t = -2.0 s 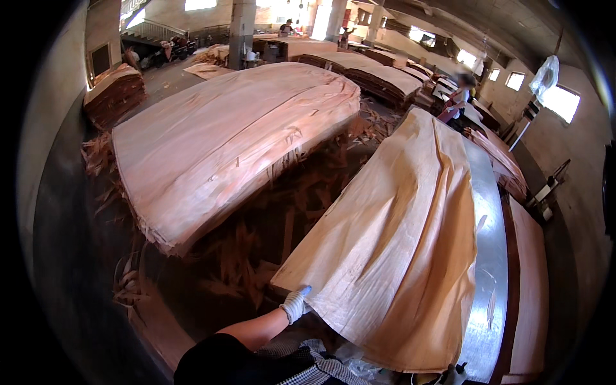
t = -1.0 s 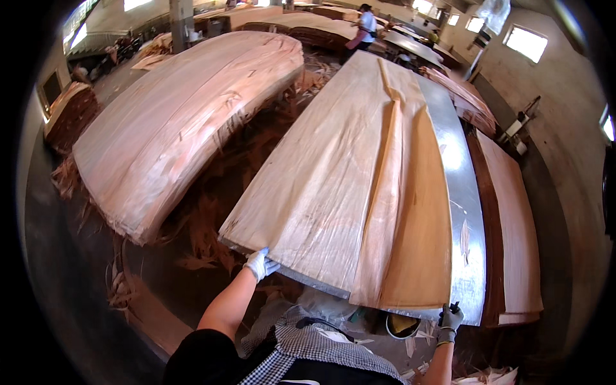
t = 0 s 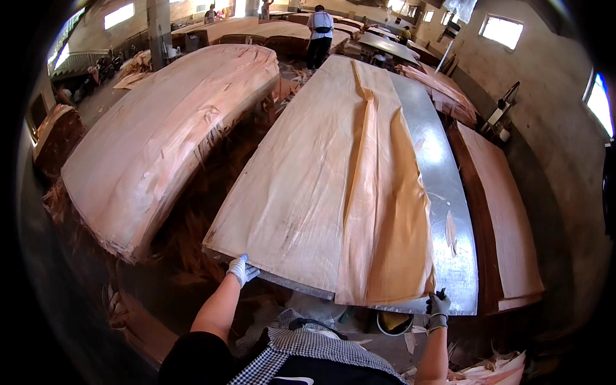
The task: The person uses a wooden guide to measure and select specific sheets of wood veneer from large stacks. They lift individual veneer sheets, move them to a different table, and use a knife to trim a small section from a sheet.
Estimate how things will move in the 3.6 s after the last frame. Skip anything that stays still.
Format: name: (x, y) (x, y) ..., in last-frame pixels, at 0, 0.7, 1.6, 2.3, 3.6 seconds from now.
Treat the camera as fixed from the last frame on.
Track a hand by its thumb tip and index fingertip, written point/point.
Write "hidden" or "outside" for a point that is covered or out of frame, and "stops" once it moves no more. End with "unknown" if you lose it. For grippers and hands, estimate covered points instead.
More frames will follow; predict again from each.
large pale veneer sheet: (327, 183) (342, 189) hidden (360, 204) (360, 204)
long bamboo guide stick: hidden (408, 343) (442, 316) (447, 260) (354, 203)
small black knife: (441, 295) hidden hidden hidden (334, 329)
left hand: (245, 255)/(250, 259) (295, 271)/(292, 263) unknown
right hand: (432, 293)/(433, 295) outside (437, 336)/(440, 341) (417, 357)/(417, 359) (335, 312)/(332, 314)

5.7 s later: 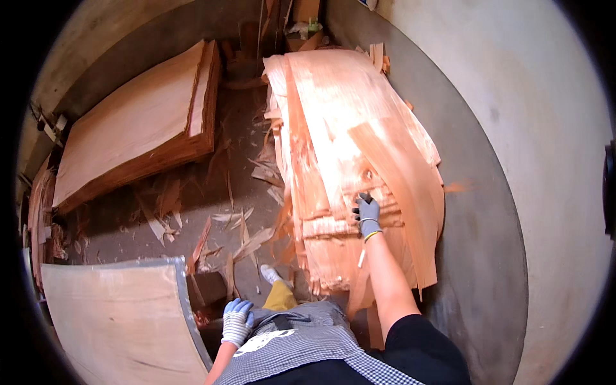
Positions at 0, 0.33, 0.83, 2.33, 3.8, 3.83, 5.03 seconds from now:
small black knife: (364, 198) (410, 173) (369, 150) (388, 29) (51, 244) (51, 248) (66, 315)
long orange veneer strip with a knot: (339, 130) (339, 130) (349, 115) (356, 16) (109, 267) (109, 266) (120, 297)
left hand: (251, 315)/(250, 305) (200, 252)/(201, 243) (208, 172)/(211, 168) (237, 114)/(242, 116) (145, 291)/(143, 311) (143, 292)/(141, 313) (134, 307)/(138, 328)
right hand: (357, 198)/(359, 193) (400, 172)/(407, 166) (366, 145)/(368, 137) (382, 28)/(387, 28) (51, 246)/(52, 248) (51, 248)/(52, 251) (67, 316)/(67, 317)

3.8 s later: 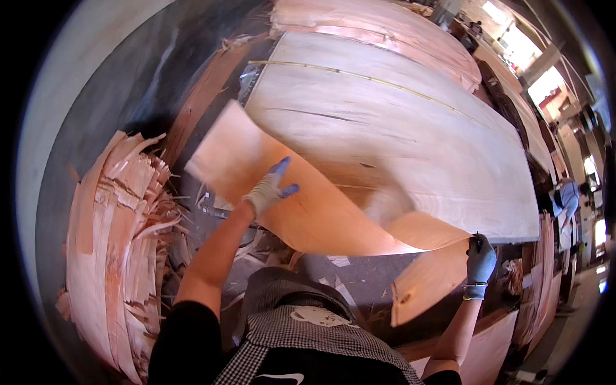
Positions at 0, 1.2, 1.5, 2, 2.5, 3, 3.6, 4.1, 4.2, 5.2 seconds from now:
small black knife: (476, 243) (476, 168) (493, 195) (449, 152) (371, 126) (265, 111) (320, 140) (357, 122) (341, 123) (379, 133)
long orange veneer strip with a knot: (342, 226) (366, 199) (368, 210) (348, 165) (334, 147) (316, 143) (333, 141) (333, 144) (321, 139) (345, 151)
left hand: (279, 186)/(281, 159) (323, 180)/(326, 154) (325, 181)/(328, 162) (278, 118)/(275, 119) (306, 123)/(306, 117) (256, 114)/(253, 105) (305, 121)/(299, 110) (307, 120)/(300, 112) (283, 112)/(279, 110) (332, 130)/(333, 122)
right hand: (475, 242)/(475, 239) (476, 166)/(475, 166) (495, 195)/(492, 188) (447, 152)/(450, 153) (374, 126)/(371, 126) (271, 114)/(273, 113) (327, 138)/(327, 139) (362, 125)/(363, 123) (344, 124)/(342, 122) (379, 133)/(376, 128)

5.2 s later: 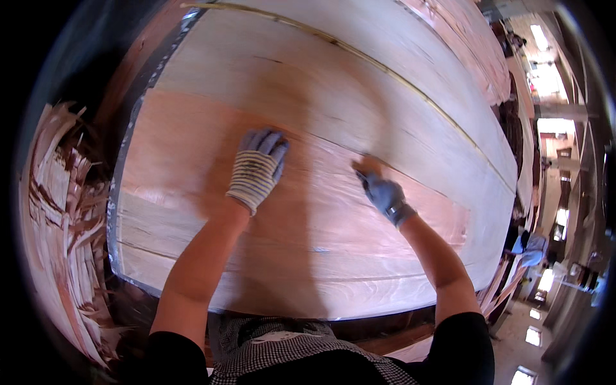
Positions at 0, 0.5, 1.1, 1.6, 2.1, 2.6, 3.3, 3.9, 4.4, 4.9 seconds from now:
small black knife: (362, 177) (423, 176) (378, 160) (373, 154) (378, 154) (381, 167) (323, 144) (450, 193) (435, 235) (484, 263)
long orange veneer strip with a knot: (298, 188) (342, 199) (329, 197) (320, 189) (326, 194) (327, 196) (310, 206) (315, 230) (358, 239) (393, 277)
left hand: (281, 161)/(286, 146) (272, 157)/(279, 142) (272, 157)/(272, 143) (273, 156)/(274, 145) (272, 155)/(274, 144) (272, 156)/(273, 145) (271, 161)/(273, 135) (287, 276)/(299, 262) (287, 264)/(295, 248) (233, 262)/(248, 248)
right hand: (360, 177)/(360, 166) (418, 188)/(423, 181) (381, 172)/(385, 164) (376, 165)/(381, 162) (378, 165)/(383, 159) (387, 175)/(389, 175) (326, 154)/(331, 154) (445, 203)/(446, 190) (436, 236)/(438, 232) (477, 264)/(478, 262)

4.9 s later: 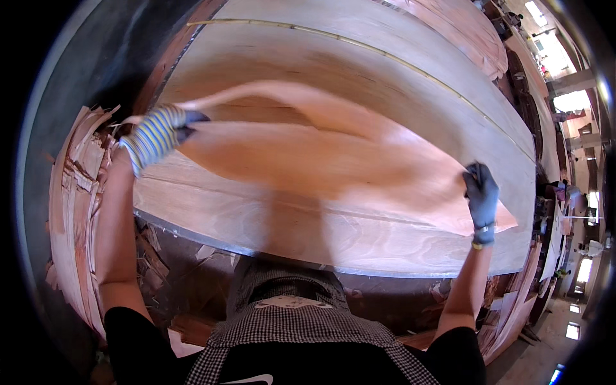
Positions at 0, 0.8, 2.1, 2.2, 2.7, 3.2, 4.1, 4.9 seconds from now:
small black knife: (473, 171) (293, 159) (358, 184) (364, 184) (310, 173) (429, 171) (415, 310) (349, 361)
long orange veneer strip with a knot: (327, 154) (237, 193) (254, 193) (255, 191) (256, 196) (293, 197) (249, 224) (227, 308)
left hand: (193, 130)/(205, 124) (166, 178)/(164, 171) (253, 174)/(227, 152) (253, 174)/(228, 151) (254, 174)/(228, 151) (250, 171)/(245, 161) (231, 261)/(244, 243) (140, 239)/(146, 228)
right hand: (464, 175)/(464, 172) (303, 163)/(305, 160) (350, 187)/(354, 181) (357, 184)/(361, 179) (312, 176)/(313, 170) (419, 177)/(424, 178) (401, 309)/(409, 305) (344, 356)/(348, 358)

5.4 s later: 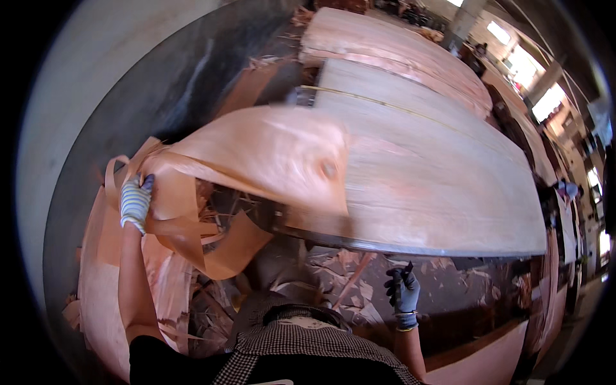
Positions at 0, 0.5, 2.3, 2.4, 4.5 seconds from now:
small black knife: (400, 271) (203, 187) (251, 55) (249, 58) (284, 122)
long orange veneer strip with a knot: (241, 159) (51, 181) (187, 83) (187, 83) hidden
thin white tape strip: hidden hidden (262, 50) (262, 50) (290, 88)
left hand: (145, 182)/(142, 181) (30, 210)/(31, 202) (210, 73)/(218, 61) (213, 72)/(222, 59) (280, 113)/(287, 116)
right hand: (398, 273)/(393, 273) (217, 176)/(211, 181) (250, 55)/(248, 60) (246, 59)/(244, 63) (282, 116)/(279, 120)

